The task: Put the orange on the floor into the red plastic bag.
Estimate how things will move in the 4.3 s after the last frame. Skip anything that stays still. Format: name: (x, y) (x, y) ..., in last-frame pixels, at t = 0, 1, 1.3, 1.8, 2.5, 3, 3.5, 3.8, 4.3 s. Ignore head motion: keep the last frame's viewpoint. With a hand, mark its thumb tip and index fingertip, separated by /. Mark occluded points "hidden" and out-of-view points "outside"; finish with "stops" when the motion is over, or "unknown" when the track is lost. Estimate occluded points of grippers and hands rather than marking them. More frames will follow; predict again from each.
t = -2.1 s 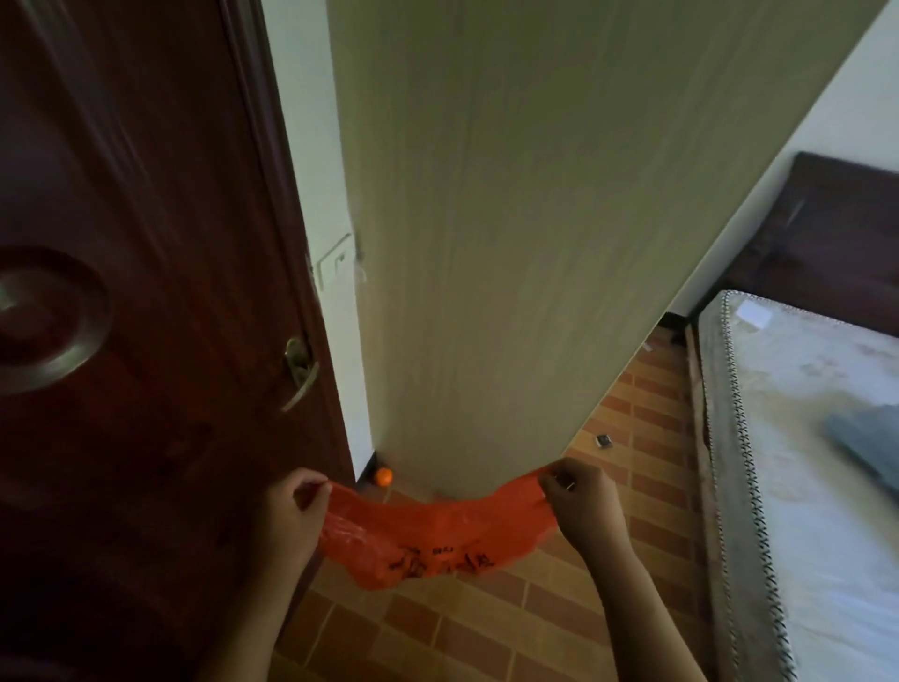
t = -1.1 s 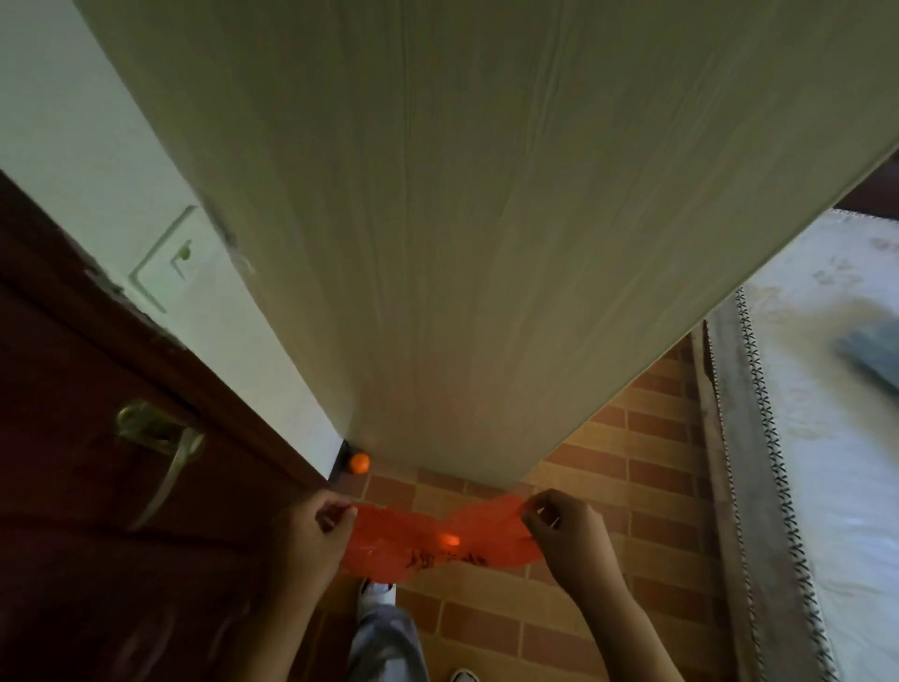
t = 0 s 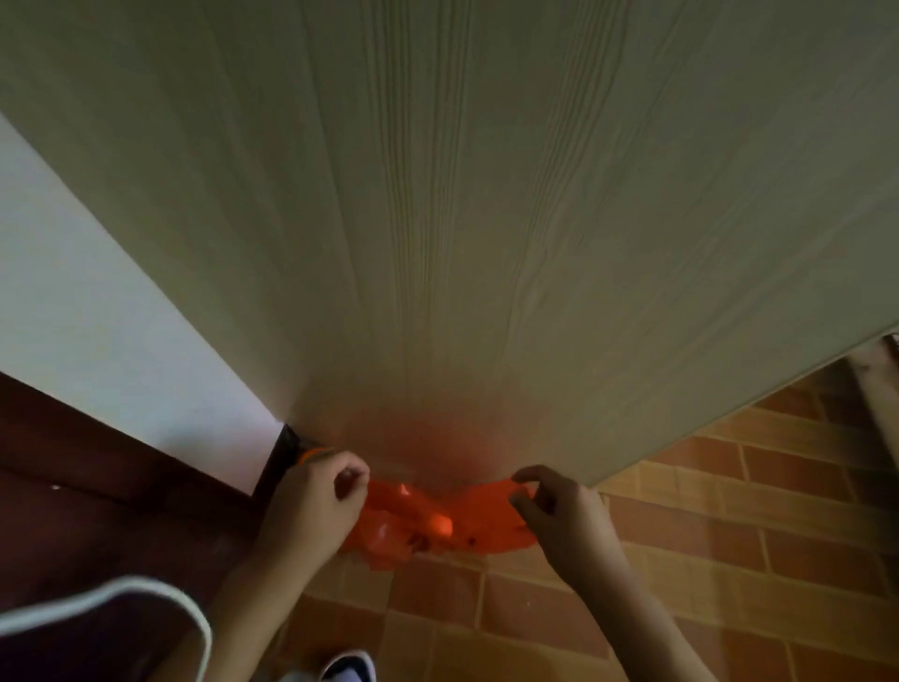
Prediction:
red plastic bag with black print: (438, 520) (436, 551) (436, 538) (446, 540) (461, 541) (464, 532) (457, 525) (453, 537) (448, 543)
orange: (440, 526) hidden hidden (424, 536) stops
left hand: (363, 485)/(368, 480) (389, 522)/(403, 506) (386, 509)/(392, 485) (398, 593)/(411, 586) (443, 581)/(455, 529) (431, 548)/(431, 483) (429, 555)/(433, 518) (428, 543)/(422, 492) (430, 564)/(430, 512)
right hand: (513, 494)/(510, 484) (441, 579)/(438, 559) (464, 551)/(437, 524) (478, 504)/(470, 506) (468, 551)/(469, 494) (526, 559)/(509, 516) (449, 580)/(442, 536) (479, 607)/(469, 568) (475, 597)/(455, 535)

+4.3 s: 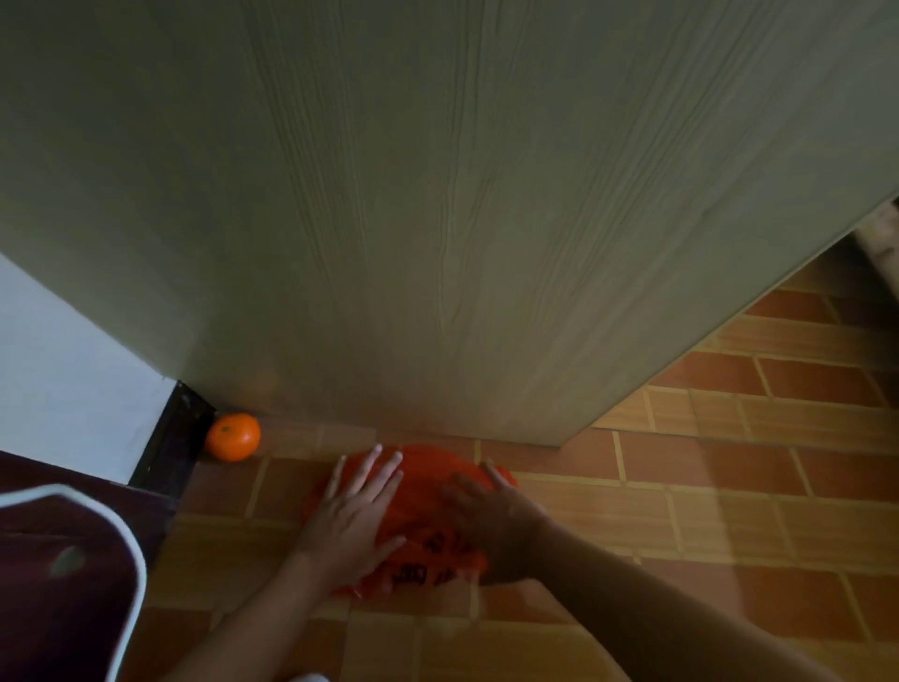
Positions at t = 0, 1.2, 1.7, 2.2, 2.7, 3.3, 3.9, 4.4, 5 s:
red plastic bag with black print: (424, 513) (396, 507) (417, 505) (430, 497) (421, 511) (442, 503) (433, 501) hidden hidden
orange: (233, 436) (244, 440) (351, 438) (424, 512) (423, 514) (439, 509) (454, 499) hidden hidden
orange: (374, 498) (374, 498) (374, 498) (364, 501) (355, 504) (384, 487) (433, 459) hidden hidden
left hand: (403, 544)/(397, 477) (253, 469)/(243, 422) (364, 473)/(351, 409) (409, 498)/(407, 446) (330, 475)/(333, 476) (408, 426)/(404, 434) (367, 468)/(361, 477) unknown
right hand: (468, 578)/(432, 501) (472, 484)/(466, 440) (487, 466)/(488, 425) (510, 475)/(506, 467) (487, 471)/(497, 467) (481, 440)/(498, 440) (495, 519)/(503, 518) unknown

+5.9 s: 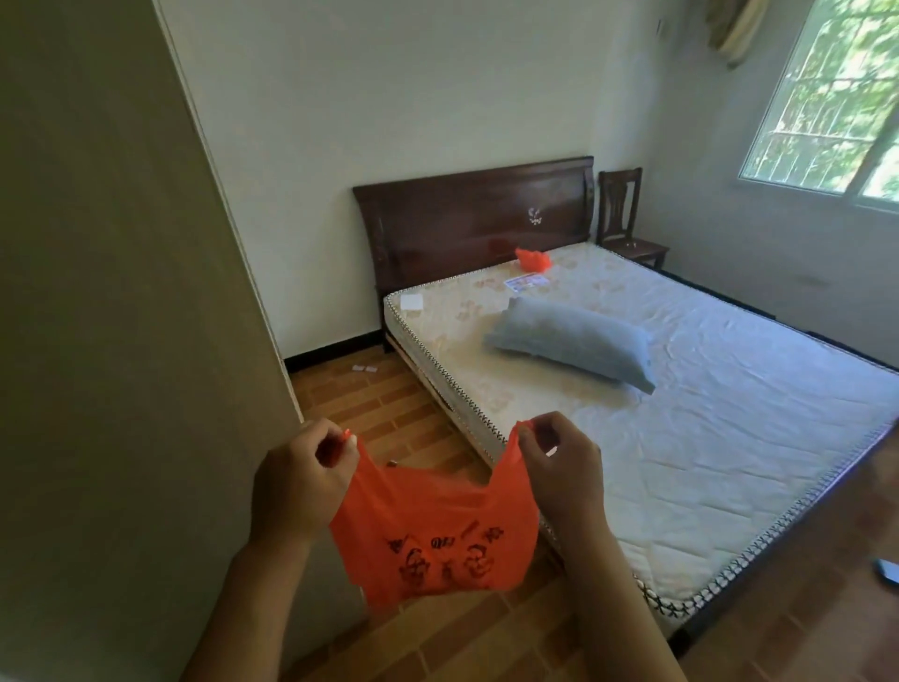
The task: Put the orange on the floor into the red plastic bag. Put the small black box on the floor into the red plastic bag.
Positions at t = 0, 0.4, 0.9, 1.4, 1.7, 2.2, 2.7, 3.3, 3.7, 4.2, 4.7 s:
red plastic bag with black print: (435, 532) (446, 512) (435, 382) (438, 383) (457, 347) (456, 298) (453, 295) (428, 271) (411, 285) (413, 349) (413, 390)
left hand: (352, 440)/(346, 455) (385, 401)/(381, 412) (382, 339)/(378, 349) (389, 326)/(388, 337) (409, 299)/(409, 303) (414, 285)/(413, 287) (417, 273)/(416, 275) (398, 266)/(397, 267) (383, 284)/(383, 286) (392, 352)/(391, 351) (407, 397)/(405, 399)
right hand: (521, 429)/(524, 434) (534, 412)/(534, 417) (511, 339)/(510, 342) (508, 325)/(505, 326) (511, 286)/(509, 287) (497, 279)/(498, 278) (486, 265)/(483, 263) (458, 258)/(456, 257) (440, 278)/(439, 277) (430, 341)/(429, 339) (429, 386)/(431, 387)

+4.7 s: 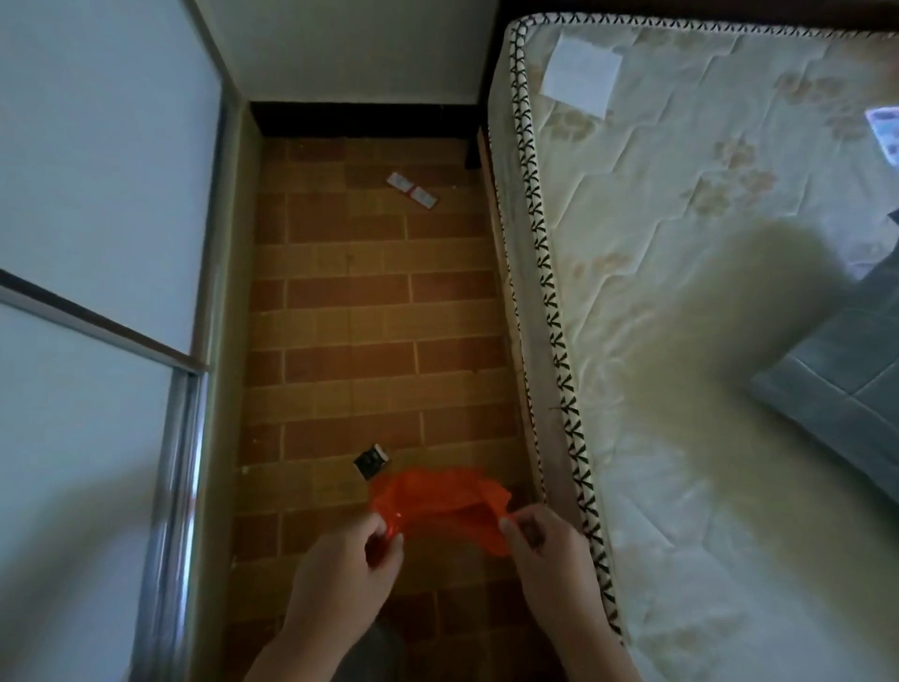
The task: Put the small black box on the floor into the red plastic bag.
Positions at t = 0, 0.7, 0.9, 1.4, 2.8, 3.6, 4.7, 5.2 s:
red plastic bag with black print: (440, 506) (419, 528) (413, 539) (426, 542) (411, 519) (398, 526) (409, 537) (409, 534)
left hand: (407, 537)/(393, 555) (383, 510)/(365, 532) (384, 513)/(377, 524) (404, 555)/(406, 523) (370, 536)/(371, 498) (375, 540)/(366, 515) (378, 522)/(368, 488) (386, 552)/(386, 533)
right hand: (502, 517)/(505, 532) (463, 496)/(471, 514) (442, 485)/(449, 495) (457, 460)/(462, 472) (466, 469)/(445, 462) (427, 503)/(416, 477) (442, 535)/(443, 531) (449, 533)/(451, 509)

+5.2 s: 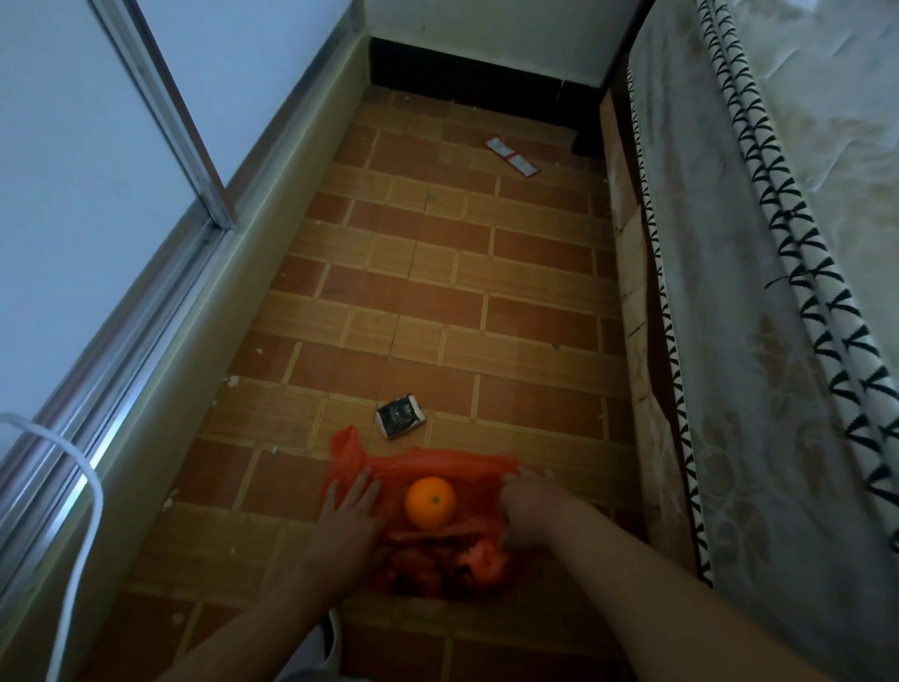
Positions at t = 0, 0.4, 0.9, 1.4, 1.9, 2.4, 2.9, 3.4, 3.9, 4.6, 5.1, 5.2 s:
red plastic bag with black print: (435, 523) (430, 501) (433, 516) (442, 503) (443, 507) (451, 509) (455, 510) (439, 506) (457, 471) hidden hidden hidden
orange: (485, 561) (485, 561) (485, 561) (485, 561) (485, 561) (485, 561) (485, 561) (494, 537) (507, 498) hidden hidden hidden
orange: (430, 502) (430, 502) (430, 502) (430, 502) (430, 502) (430, 502) (430, 502) (435, 490) (444, 461) hidden hidden hidden
small black box: (400, 416) (400, 416) (400, 416) (400, 416) (407, 414) (446, 428) (469, 490) (469, 489) (475, 479) (711, 339) hidden hidden
left hand: (395, 540)/(398, 516) (389, 487)/(375, 514) (394, 561)/(367, 460) (397, 447)/(389, 440) (406, 434)/(397, 388) (444, 449)/(444, 404) (437, 473)/(441, 432) (373, 433)/(365, 436) (394, 367)/(385, 378) unknown
right hand: (499, 535)/(504, 505) (488, 475)/(513, 486) (517, 555)/(497, 454) (504, 482)/(491, 461) (510, 470)/(514, 421) (530, 465)/(529, 463) (538, 452)/(533, 454) (524, 426)/(512, 414) (544, 444)/(535, 438) outside unknown

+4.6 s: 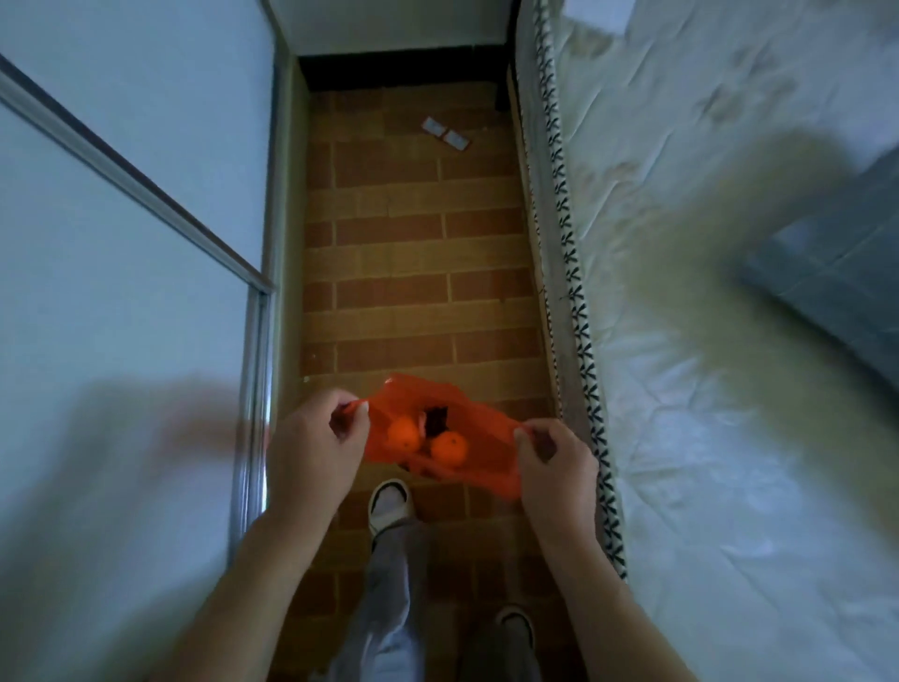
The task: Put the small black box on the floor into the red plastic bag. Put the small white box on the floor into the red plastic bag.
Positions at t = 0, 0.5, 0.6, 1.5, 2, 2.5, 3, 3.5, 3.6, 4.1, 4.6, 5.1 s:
red plastic bag with black print: (441, 436) (690, 602) hidden hidden hidden hidden outside outside outside outside outside (393, 75)
orange: (403, 435) (501, 522) (605, 567) hidden hidden hidden hidden hidden hidden hidden hidden hidden
small black box: (434, 420) (680, 550) hidden hidden hidden hidden hidden hidden hidden hidden hidden hidden
left hand: (366, 405)/(363, 407) (412, 452)/(389, 472) unknown
right hand: (524, 430)/(521, 428) outside unknown

